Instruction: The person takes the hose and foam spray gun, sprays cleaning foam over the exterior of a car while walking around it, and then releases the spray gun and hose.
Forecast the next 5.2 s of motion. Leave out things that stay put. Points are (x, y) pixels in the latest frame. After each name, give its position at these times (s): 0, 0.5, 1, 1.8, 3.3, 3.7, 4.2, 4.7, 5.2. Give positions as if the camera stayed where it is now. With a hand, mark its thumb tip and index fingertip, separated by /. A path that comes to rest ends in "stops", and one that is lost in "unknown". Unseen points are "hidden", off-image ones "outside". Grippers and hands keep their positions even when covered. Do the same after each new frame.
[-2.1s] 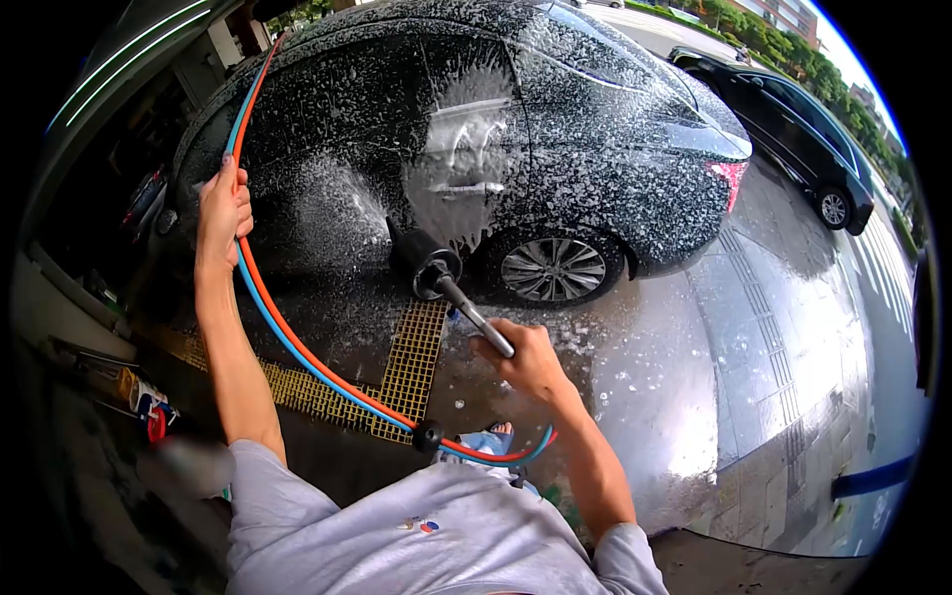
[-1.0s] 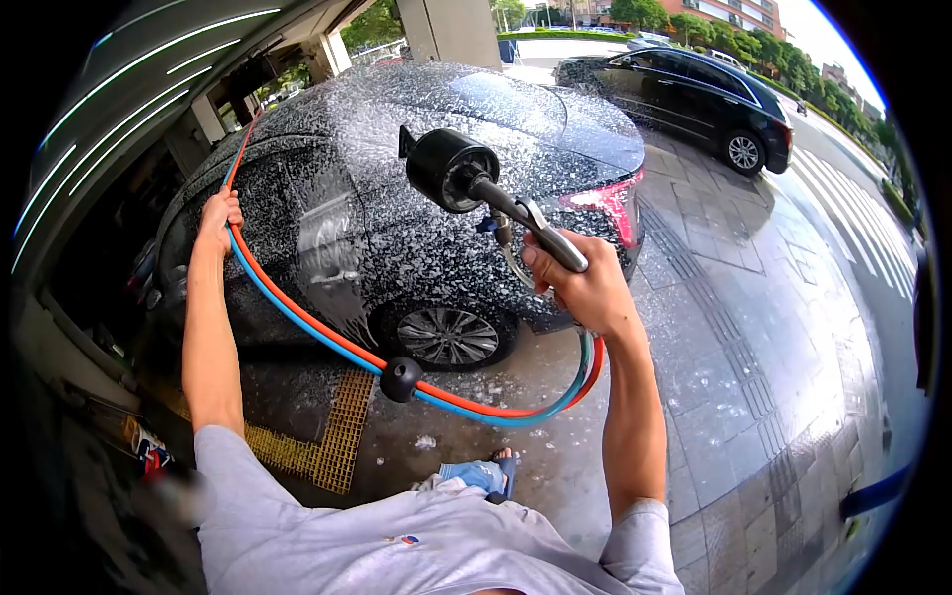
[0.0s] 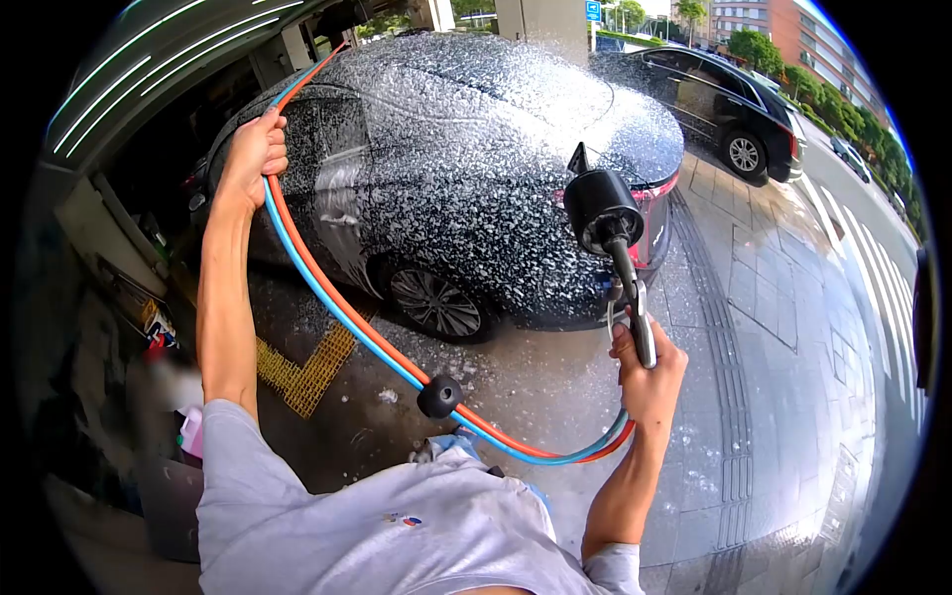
foam spray gun with black canister: (617, 245) (669, 345) (599, 334) (649, 336) (761, 172) (743, 202) (739, 146) (717, 159) (731, 150)
orange and blue twin hose: (364, 335) (465, 326) (382, 340) (609, 210) (746, 180) (755, 174) (763, 150) (760, 137) (760, 128)
left hand: (274, 104)/(280, 117) (380, 121)/(388, 133) (350, 87)/(362, 107) (614, 27)/(621, 39) (743, 98)/(743, 105) (751, 107)/(751, 113) (761, 94)/(758, 97) (759, 102)/(755, 104) (756, 95)/(752, 96)
right hand: (621, 324)/(630, 309) (661, 372)/(661, 376) (599, 377)/(592, 373) (658, 339)/(657, 339) (769, 191)/(764, 191) (745, 210)/(746, 212) (747, 159)/(743, 158) (724, 171)/(725, 172) (736, 156)/(734, 157)

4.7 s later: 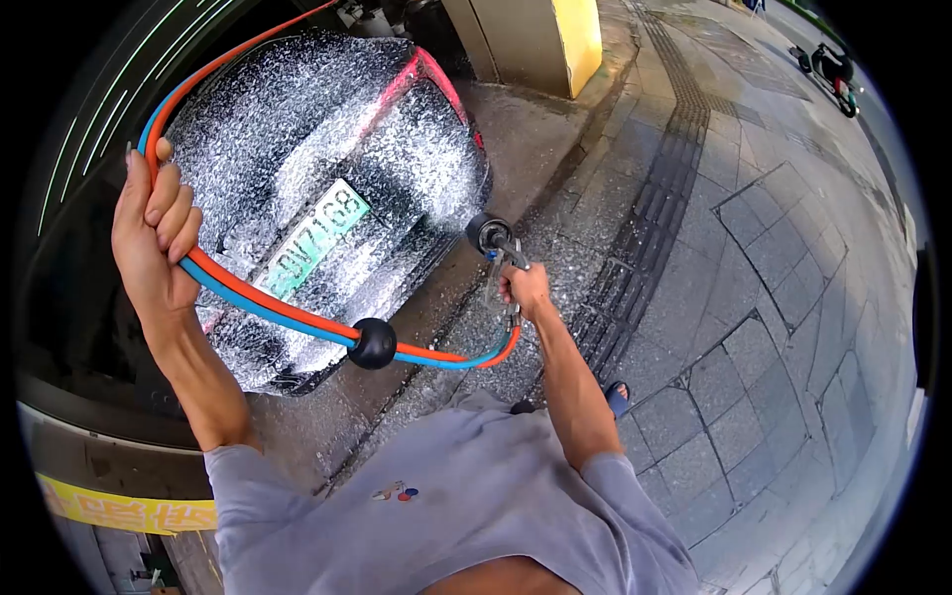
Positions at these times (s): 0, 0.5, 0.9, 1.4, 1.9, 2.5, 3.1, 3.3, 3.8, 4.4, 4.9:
foam spray gun with black canister: (498, 241) (479, 241) (555, 90) (576, 103) outside (519, 32) outside (457, 23) (452, 52) (420, 28) outside
orange and blue twin hose: (297, 318) (477, 190) (552, 30) outside outside outside outside outside outside outside outside
left hand: (130, 177)/(166, 159) outside outside outside outside outside outside outside outside outside outside
right hand: (494, 286)/(492, 292) (525, 260)/(522, 261) (587, 118)/(586, 124) (586, 108)/(586, 110) outside (531, 32)/(528, 34) outside (471, 25)/(470, 27) (463, 51)/(463, 52) (429, 26)/(429, 28) outside

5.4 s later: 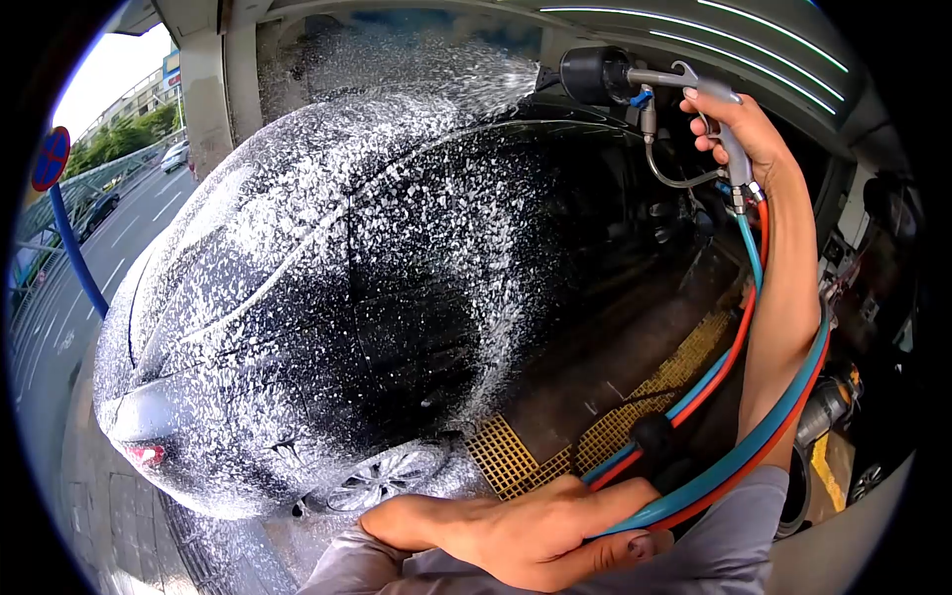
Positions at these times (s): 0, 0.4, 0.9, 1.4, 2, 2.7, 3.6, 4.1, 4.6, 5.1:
foam spray gun with black canister: (632, 79) (732, 186) (761, 249) (662, 328) (509, 484) (630, 388) (689, 321) (630, 372) (685, 316) (730, 245)
orange and blue twin hose: (714, 483) (761, 407) (800, 356) (804, 389) (784, 414) (793, 433) (765, 327) (793, 340) (802, 334) (814, 331)
left hand: (643, 546)/(663, 521) (728, 455)/(724, 450) (786, 389)/(782, 390) (788, 430)/(773, 436) (763, 458)/(748, 465) (769, 473)/(756, 478) (763, 343)/(756, 348) (780, 351)/(774, 353) (795, 354)/(789, 360) (804, 356)/(796, 359)
right hand: (693, 92)/(693, 107) (747, 189)/(746, 194) (762, 253)/(762, 262) (680, 360)/(679, 361) (570, 481)/(559, 473) (636, 417)/(634, 419) (687, 331)/(687, 337) (640, 379)/(641, 383) (707, 333)/(704, 335) (743, 269)/(739, 269)

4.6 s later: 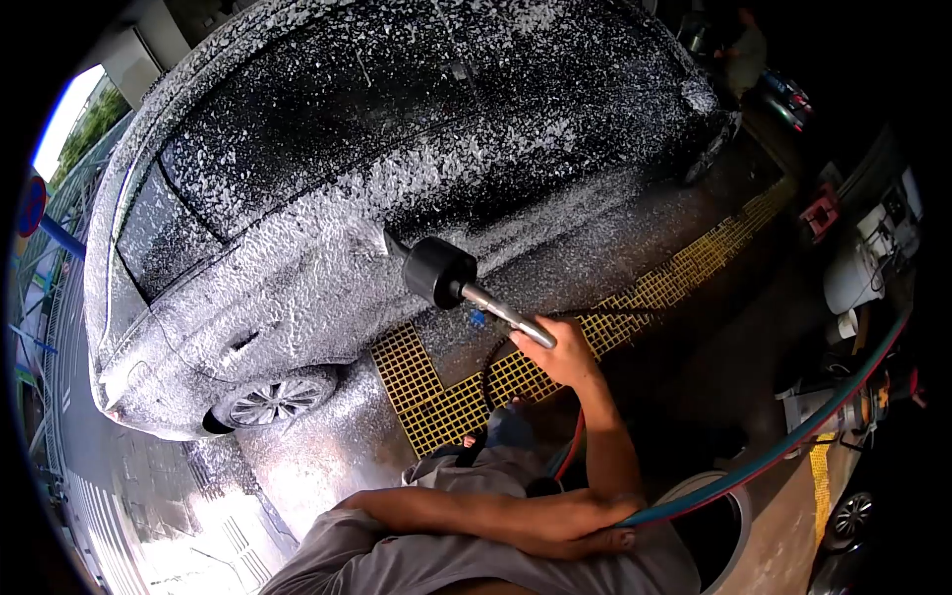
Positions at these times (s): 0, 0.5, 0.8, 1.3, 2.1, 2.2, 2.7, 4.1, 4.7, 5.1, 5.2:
foam spray gun with black canister: (467, 292) (574, 133) (296, 273) (530, 256) (732, 186) (718, 186) (724, 164) (787, 15) (783, 56) (790, 81) (788, 78)
orange and blue twin hose: (729, 482) (720, 548) (721, 556) (743, 417) (809, 218) (795, 199) (820, 190) (852, 147) (828, 129) stops
left hand: (633, 541)/(629, 528) (623, 585)/(620, 559) (619, 585)/(616, 559) (667, 458)/(664, 450) (775, 221)/(771, 222) (767, 201)/(765, 204) (786, 176)/(783, 182) (835, 145)/(835, 134) (801, 122)/(803, 94) (797, 127)/(793, 88) (795, 121)/(792, 86)
right hand: (518, 333)/(521, 332) (610, 207)/(611, 204) (378, 317)/(383, 304) (564, 287)/(566, 291) (727, 197)/(726, 204) (717, 199)/(719, 208) (733, 184)/(730, 187) (801, 32)/(795, 32) (803, 87)/(790, 80) (808, 115)/(801, 109) (807, 115)/(799, 107)

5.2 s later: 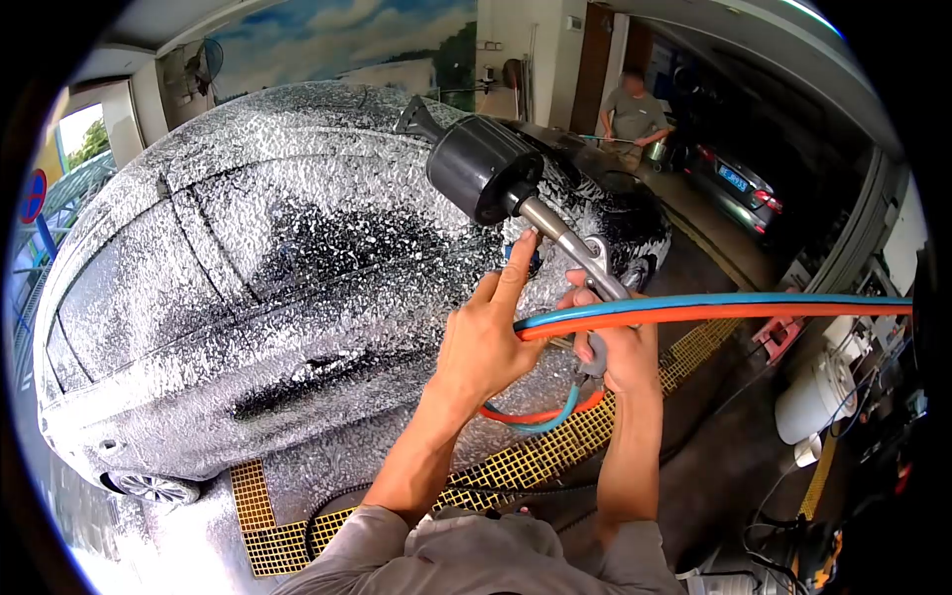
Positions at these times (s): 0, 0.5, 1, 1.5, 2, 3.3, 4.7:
foam spray gun with black canister: (525, 204) (504, 209) (491, 222) (520, 333) (652, 567) (807, 495) (862, 468)
orange and blue twin hose: (654, 309) (622, 298) (644, 396) (665, 415) (737, 412) (889, 450) (892, 459)
left hand: (543, 318)/(521, 228) (517, 310)/(510, 244) (528, 407)/(537, 376) (564, 490)/(542, 477) (685, 497)/(720, 457) (886, 437)/(881, 442) (754, 392)/(753, 388)
right hand: (581, 292)/(573, 273) (568, 286)/(557, 263) (562, 276)/(544, 266) (588, 390)/(580, 387) (683, 564)/(683, 564) (797, 493)/(787, 497) (835, 425)/(839, 431)

